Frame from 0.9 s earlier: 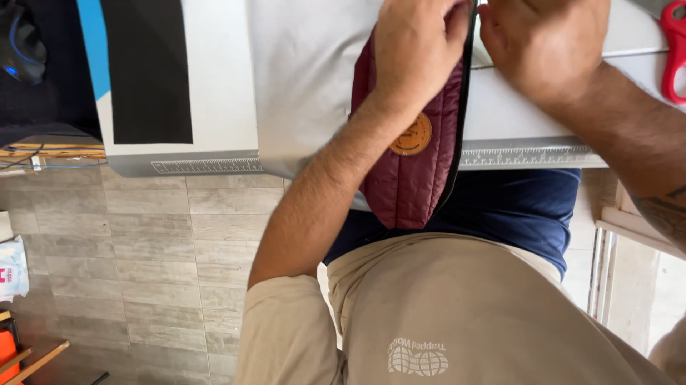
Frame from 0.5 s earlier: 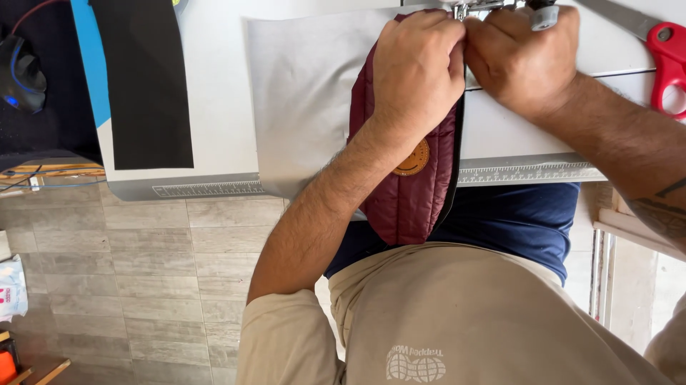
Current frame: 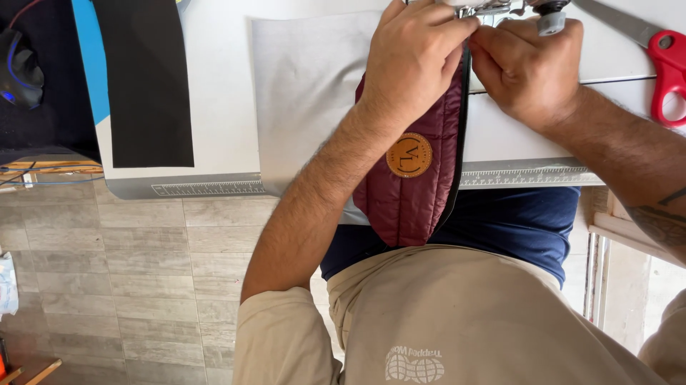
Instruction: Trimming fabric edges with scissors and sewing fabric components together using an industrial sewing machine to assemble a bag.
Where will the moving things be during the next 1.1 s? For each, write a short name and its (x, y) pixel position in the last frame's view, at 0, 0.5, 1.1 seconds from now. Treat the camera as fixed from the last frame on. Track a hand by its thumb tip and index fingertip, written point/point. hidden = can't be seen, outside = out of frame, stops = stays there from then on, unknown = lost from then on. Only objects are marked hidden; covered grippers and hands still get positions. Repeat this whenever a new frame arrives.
maroon quilted bag panel with gray lining: (413, 139) (417, 136) (402, 119)
left hand: (457, 34)/(473, 19) (454, 44)/(457, 46) (440, 244)/(444, 251)
right hand: (479, 33)/(480, 44) (472, 46)/(469, 53) (453, 256)/(474, 266)

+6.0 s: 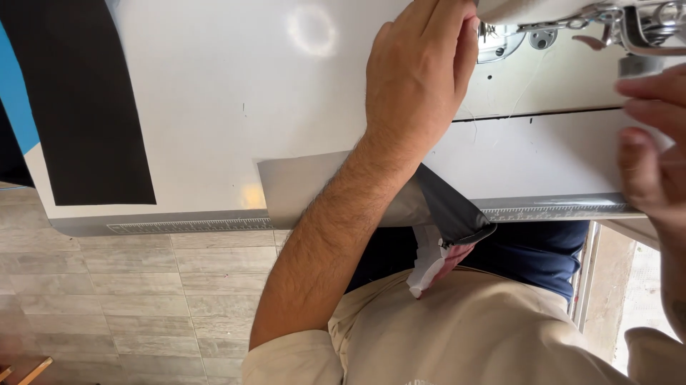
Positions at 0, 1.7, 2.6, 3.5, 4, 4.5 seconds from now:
white sewing thread: (495, 123) (490, 120) (581, 53) (663, 77) (649, 102) hidden
left hand: (461, 19)/(463, 32) (499, 23)/(478, 41) (491, 48)/(506, 60) (423, 52)/(430, 68) (442, 52)/(475, 22) (443, 50)/(454, 45)
right hand: (630, 132)/(625, 109) (662, 46)/outside (598, 45)/(596, 52) outside outside unknown

